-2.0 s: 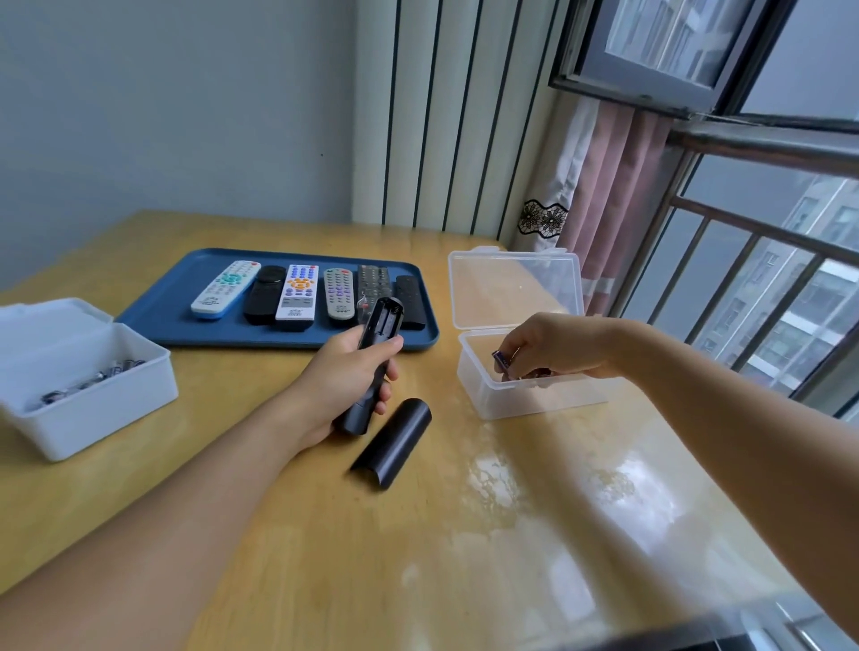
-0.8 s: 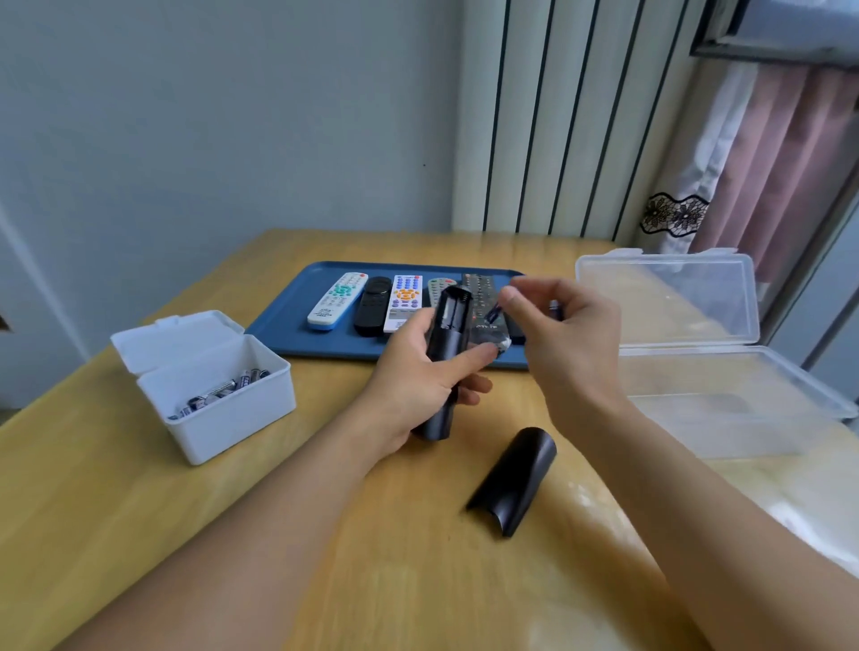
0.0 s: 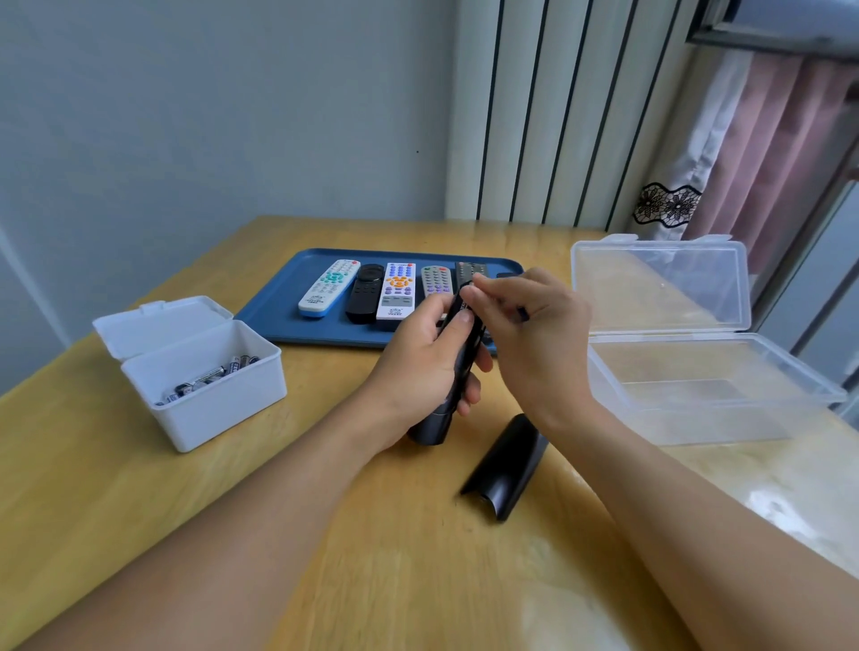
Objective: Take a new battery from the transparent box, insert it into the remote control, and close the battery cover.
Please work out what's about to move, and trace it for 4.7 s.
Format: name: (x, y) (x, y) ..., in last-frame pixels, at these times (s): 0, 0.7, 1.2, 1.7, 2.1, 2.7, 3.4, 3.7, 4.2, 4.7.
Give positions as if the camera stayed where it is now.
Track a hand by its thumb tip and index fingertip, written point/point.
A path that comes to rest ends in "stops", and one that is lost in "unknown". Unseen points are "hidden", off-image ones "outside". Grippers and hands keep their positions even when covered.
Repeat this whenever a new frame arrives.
slim black remote control: (456, 365) (457, 372) (436, 357) (452, 364) (463, 346) (461, 349) (456, 363) (422, 379) (435, 378) (443, 393)
black battery cover: (506, 466) (506, 466) (506, 466) (506, 466) (506, 466) (506, 466) (506, 466) (506, 466) (504, 348) (500, 338)
purple battery: (466, 297) (449, 300) (437, 301) (455, 302) hidden hidden hidden (430, 318) (456, 333) hidden
purple battery: (532, 298) (511, 303) (498, 307) (476, 307) (484, 304) (487, 292) (467, 293) (440, 323) (465, 337) hidden
left hand: (469, 307)/(480, 316) (470, 318)/(481, 323) (437, 297)/(454, 320) (470, 335)/(471, 323) (494, 334)/(490, 313) (495, 329)/(493, 325) (478, 310)/(487, 325) (438, 332)/(449, 336) (446, 322)/(476, 348) (483, 325)/(520, 348)
right hand: (474, 287)/(470, 290) (471, 290)/(464, 323) (497, 295)/(485, 281) (467, 300)/(490, 284) (465, 322)/(490, 287) (474, 303)/(488, 323) (478, 289)/(473, 306) (452, 361)/(491, 370) (471, 393)/(481, 288) (471, 398)/(475, 296)

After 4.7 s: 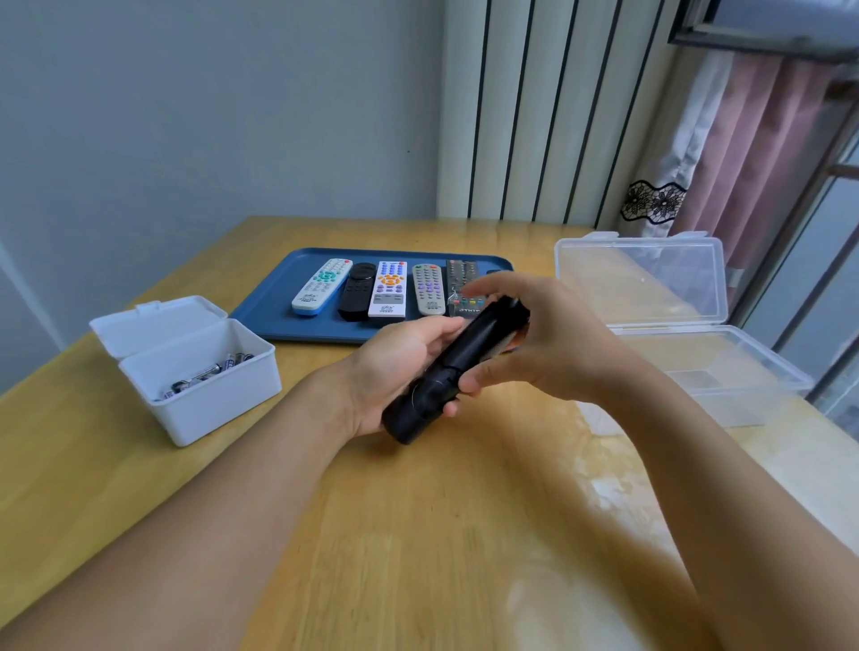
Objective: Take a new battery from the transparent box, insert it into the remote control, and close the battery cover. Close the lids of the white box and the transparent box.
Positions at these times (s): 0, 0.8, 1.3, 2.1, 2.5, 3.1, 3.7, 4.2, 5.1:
slim black remote control: (432, 387) (454, 361) (473, 305) (480, 334) (467, 321) (460, 312) (374, 283) (281, 270) (285, 285)
black battery cover: (486, 333) (503, 325) (508, 279) (503, 300) (486, 287) (484, 282) (403, 271) hidden hidden
white box with hinged lid: (189, 368) (189, 368) (189, 368) (189, 368) (189, 368) (189, 368) (189, 368) (189, 368) (210, 375)
left hand: (470, 321)/(505, 342) (455, 306)/(494, 359) (468, 303)/(481, 313) (469, 321)/(507, 330) (447, 299)/(485, 314) (449, 292)/(474, 316) (341, 245)/(341, 267) (126, 258)/(132, 260) (211, 340)/(233, 331)
right hand: (459, 390)/(462, 293) (471, 364)/(495, 322) (500, 287)/(518, 241) (501, 294)/(509, 261) (485, 283)/(492, 256) (478, 285)/(497, 257) (438, 273)/(434, 258) (305, 282)/(300, 289) (245, 253)/(253, 294)

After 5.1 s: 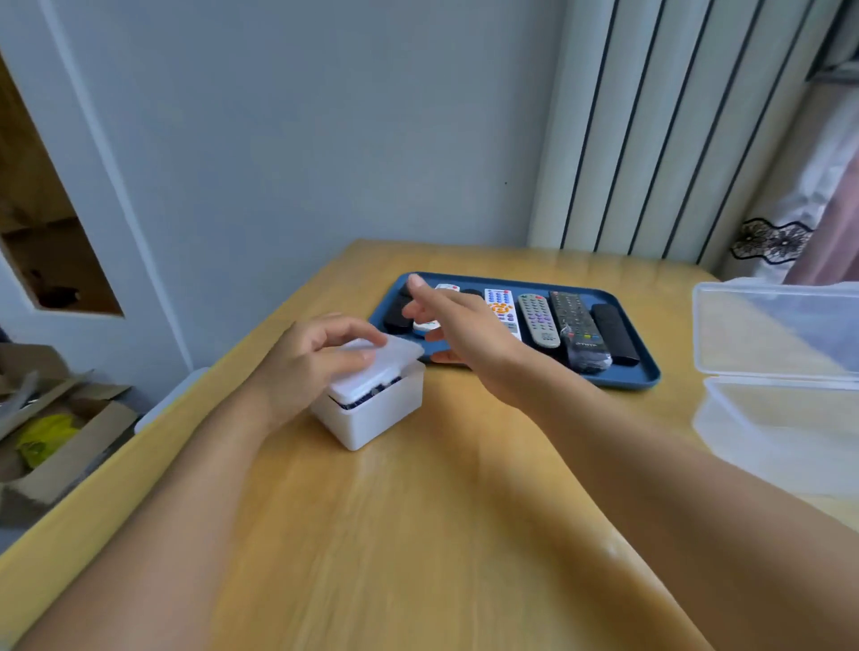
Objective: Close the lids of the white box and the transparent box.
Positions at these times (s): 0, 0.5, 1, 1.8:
white box with hinged lid: (370, 387) (387, 398) (559, 403) (559, 403)
transparent box with hinged lid: (781, 383) (781, 383) (781, 383) (788, 462)
left hand: (374, 355)/(387, 349) (411, 405)/(391, 349) (719, 305)/(655, 276) (856, 456)/(824, 398)
right hand: (409, 281)/(401, 316) (393, 360)/(383, 353) outside outside/(834, 385)

